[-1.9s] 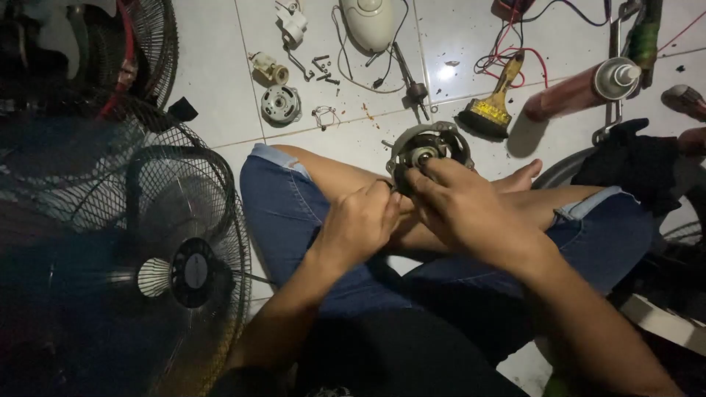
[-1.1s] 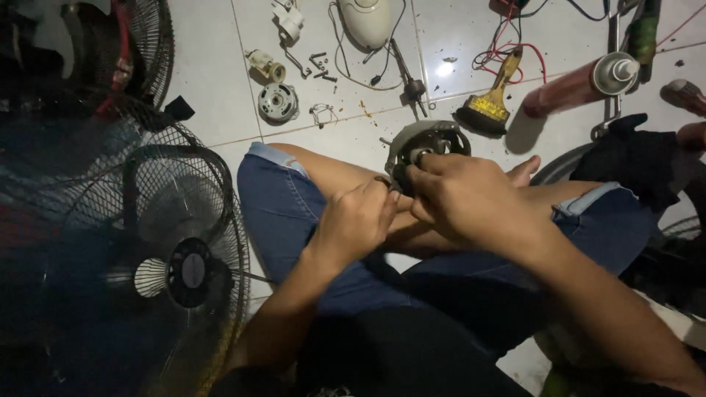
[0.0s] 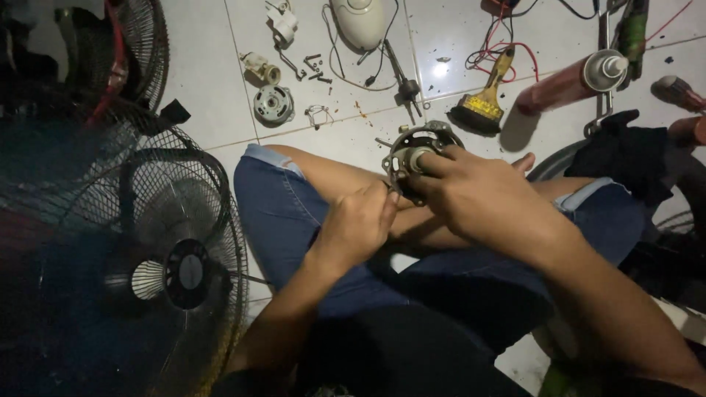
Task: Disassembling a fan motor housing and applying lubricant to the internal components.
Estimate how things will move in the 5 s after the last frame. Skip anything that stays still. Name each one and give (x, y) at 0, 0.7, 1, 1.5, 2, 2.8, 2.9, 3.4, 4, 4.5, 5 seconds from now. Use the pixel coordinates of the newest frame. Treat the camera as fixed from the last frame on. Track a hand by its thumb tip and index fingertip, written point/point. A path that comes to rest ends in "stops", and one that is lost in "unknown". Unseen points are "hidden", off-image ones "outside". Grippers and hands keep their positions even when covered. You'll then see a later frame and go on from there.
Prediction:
round metal motor housing cover: (424, 158) (423, 160) (426, 158) (443, 161) (444, 158) (437, 146) (437, 147) (447, 152) (449, 160) (447, 179) (459, 196)
black sandpaper strip: hidden (430, 177) (433, 181) (499, 185) (497, 147) (450, 172) (513, 169) (458, 204) (452, 177) (502, 223) (485, 225)
left hand: (393, 196)/(383, 204) (395, 200)/(385, 206) (410, 194)/(397, 210) (421, 200)/(406, 206) (414, 195)/(406, 201) (415, 191)/(398, 188) (413, 189)/(400, 193) (419, 193)/(407, 200) (420, 194)/(408, 205) (403, 224)/(402, 224) (409, 236)/(394, 249)
right hand: (440, 196)/(421, 182) (444, 221)/(433, 166) (423, 188)/(412, 173) (440, 201)/(437, 175) (497, 167)/(499, 144) (456, 168)/(449, 151) (442, 170)/(439, 152) (464, 192)/(453, 184) (448, 204)/(444, 172) (476, 245)/(471, 201) (462, 254)/(460, 212)

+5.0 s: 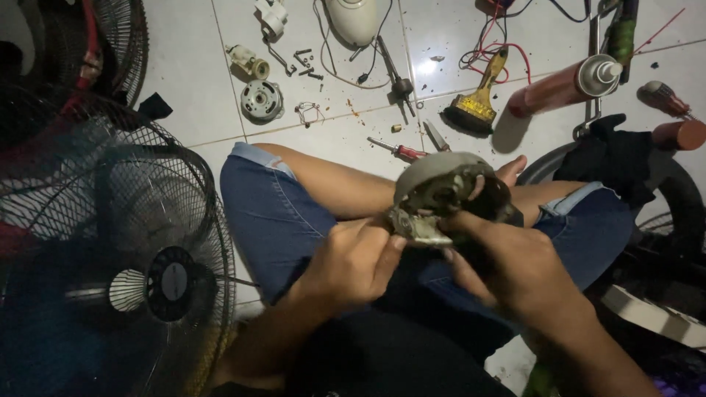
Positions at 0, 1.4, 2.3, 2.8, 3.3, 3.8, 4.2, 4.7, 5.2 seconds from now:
round metal motor housing cover: (451, 197) (457, 209) (403, 172) (409, 179) (413, 194) (435, 215) (432, 223) (434, 228) (435, 233)
black sandpaper strip: (485, 237) (539, 226) (497, 190) (476, 172) stops
red-handled knife: (440, 142) (440, 142) (444, 135) (444, 134) (565, 145) (517, 232) (495, 224) (497, 223) (498, 241)
left hand: (400, 239)/(384, 253) (407, 243)/(406, 268) (371, 209)/(363, 247) (374, 214)/(366, 250) (381, 229)/(376, 248) (399, 243)/(389, 266) (397, 247)/(410, 254) (394, 260)/(405, 249) (397, 264)/(404, 260)
right hand: (453, 256)/(451, 214) (469, 276)/(510, 258) (443, 164)/(445, 160) (457, 145)/(460, 147) (611, 167)/(609, 158) (514, 234)/(550, 184) (465, 232)/(496, 184) (478, 221)/(521, 188) (479, 237)/(523, 204)

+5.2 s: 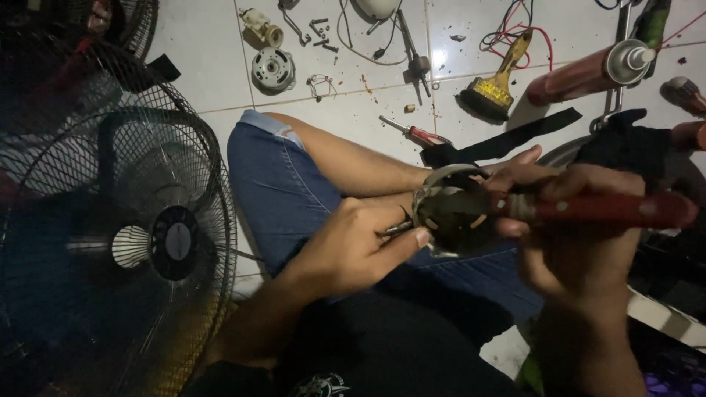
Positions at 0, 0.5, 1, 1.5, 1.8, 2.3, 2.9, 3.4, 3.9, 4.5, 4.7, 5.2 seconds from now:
round metal motor housing cover: (459, 210) (462, 209) (463, 212) (463, 211) (467, 201) (476, 202) (479, 203) (479, 186) (482, 190) stops
red-handled knife: (541, 207) (546, 203) (548, 209) (545, 214) (558, 258) (549, 271) (535, 284) (505, 294) (505, 292) (503, 290) (510, 292) (509, 289)
left hand: (418, 238)/(424, 235) (422, 237)/(429, 236) (423, 240)/(431, 237) (424, 241)/(427, 241) (426, 236)/(412, 252) (434, 238)/(418, 254) (436, 239)/(414, 262) (435, 236)/(428, 248) (431, 233)/(421, 253) (435, 230)/(426, 247) (433, 230)/(429, 244) (434, 232)/(421, 251)
right hand: (502, 218)/(556, 182) (499, 214)/(566, 173) (506, 219)/(562, 192) (501, 226)/(557, 191) (521, 263)/(566, 247) (502, 270)/(535, 258) (498, 287)/(526, 250) (490, 292)/(513, 315) (490, 282)/(519, 312) (481, 276)/(507, 302) (486, 281)/(517, 314) (477, 277)/(510, 301)

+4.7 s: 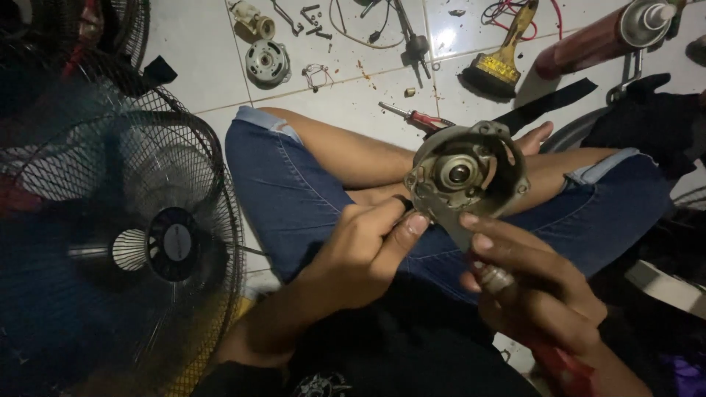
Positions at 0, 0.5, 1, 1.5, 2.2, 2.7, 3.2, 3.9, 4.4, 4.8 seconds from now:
round metal motor housing cover: (467, 176) (470, 179) (469, 181) (472, 182) (472, 188) (478, 193) (479, 196) (481, 184) stops
red-handled knife: (500, 285) (498, 282) (496, 280) (555, 272) (550, 268) (554, 267) (565, 263) (528, 287) (531, 285) (534, 276)
left hand: (418, 223)/(415, 238) (419, 226)/(408, 246) (421, 228)/(411, 244) (424, 228)/(410, 246) (420, 233)/(407, 253) (425, 235)/(403, 256) (427, 239)/(413, 255) (431, 235)/(426, 240) (430, 236)/(422, 249) (426, 236)/(412, 256)
right hand: (478, 274)/(511, 306) (468, 269)/(503, 294) (475, 269)/(512, 304) (522, 274)/(578, 279) (514, 285)/(555, 267) (528, 283)/(563, 279) (547, 278)/(601, 258) (507, 292)/(555, 281) (509, 284)/(557, 275) (520, 277)/(559, 263)

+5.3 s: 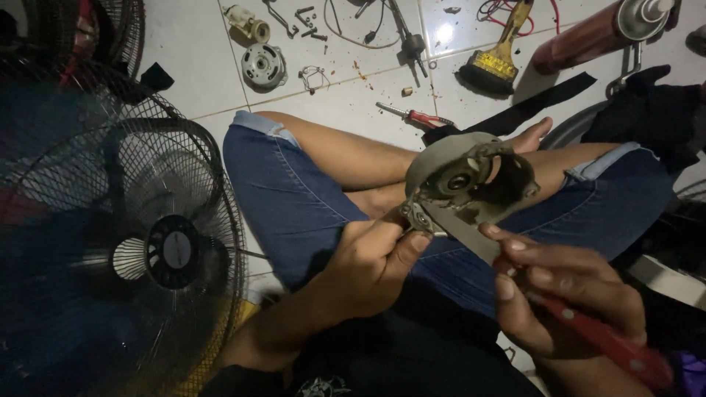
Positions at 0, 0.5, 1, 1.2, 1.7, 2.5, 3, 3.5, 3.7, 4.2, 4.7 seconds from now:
round metal motor housing cover: (471, 184) (474, 184) (475, 188) (477, 189) (480, 189) (484, 194) (484, 194) (486, 195) (485, 195) (482, 194) (479, 193)
red-handled knife: (529, 285) (530, 278) (527, 279) (530, 278) (539, 282) (543, 277) (550, 279) (550, 277) (549, 276) (527, 279) (523, 284)
left hand: (422, 237)/(406, 255) (423, 241)/(400, 265) (422, 242)/(407, 260) (424, 242)/(406, 265) (426, 245)/(404, 268) (428, 247)/(405, 272) (429, 247)/(403, 272) (441, 237)/(404, 272) (433, 247)/(404, 271) (430, 241)/(410, 266) (427, 240)/(411, 264)
right hand: (505, 283)/(556, 275) (514, 277)/(560, 264) (510, 278)/(563, 270) (514, 277)/(564, 267) (520, 273)/(575, 263) (522, 269)/(580, 254) (524, 272)/(569, 261) (525, 271)/(574, 255) (522, 268)/(571, 255) (504, 287)/(539, 269) (496, 284)/(534, 272)

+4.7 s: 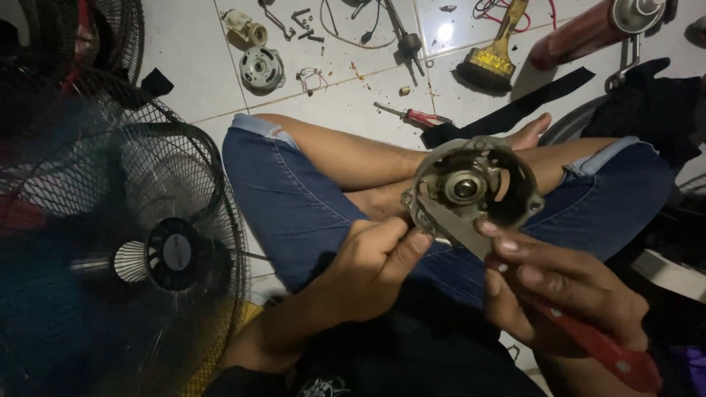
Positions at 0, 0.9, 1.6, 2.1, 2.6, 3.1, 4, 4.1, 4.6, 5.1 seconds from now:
round metal motor housing cover: (473, 192) (475, 194) (476, 199) (480, 199) stops
red-handled knife: (521, 282) (569, 269) (564, 266) (561, 269) (565, 275) stops
left hand: (423, 240)/(407, 264) (425, 240)/(401, 263) (420, 246)/(423, 252) (425, 250)/(404, 269) (422, 248)/(401, 270) (427, 250)/(400, 269) (425, 252)/(404, 273) (425, 251)/(410, 271) (424, 250)/(408, 270) (425, 252)/(403, 268)
right hand: (494, 283)/(530, 270) (549, 267)/(600, 254) (536, 268)/(601, 246) (531, 268)/(588, 247) (537, 275)/(596, 253) (540, 273)/(596, 257) (541, 264)/(603, 255) (544, 266)/(599, 251) (544, 273)/(599, 245) (539, 277)/(595, 256)

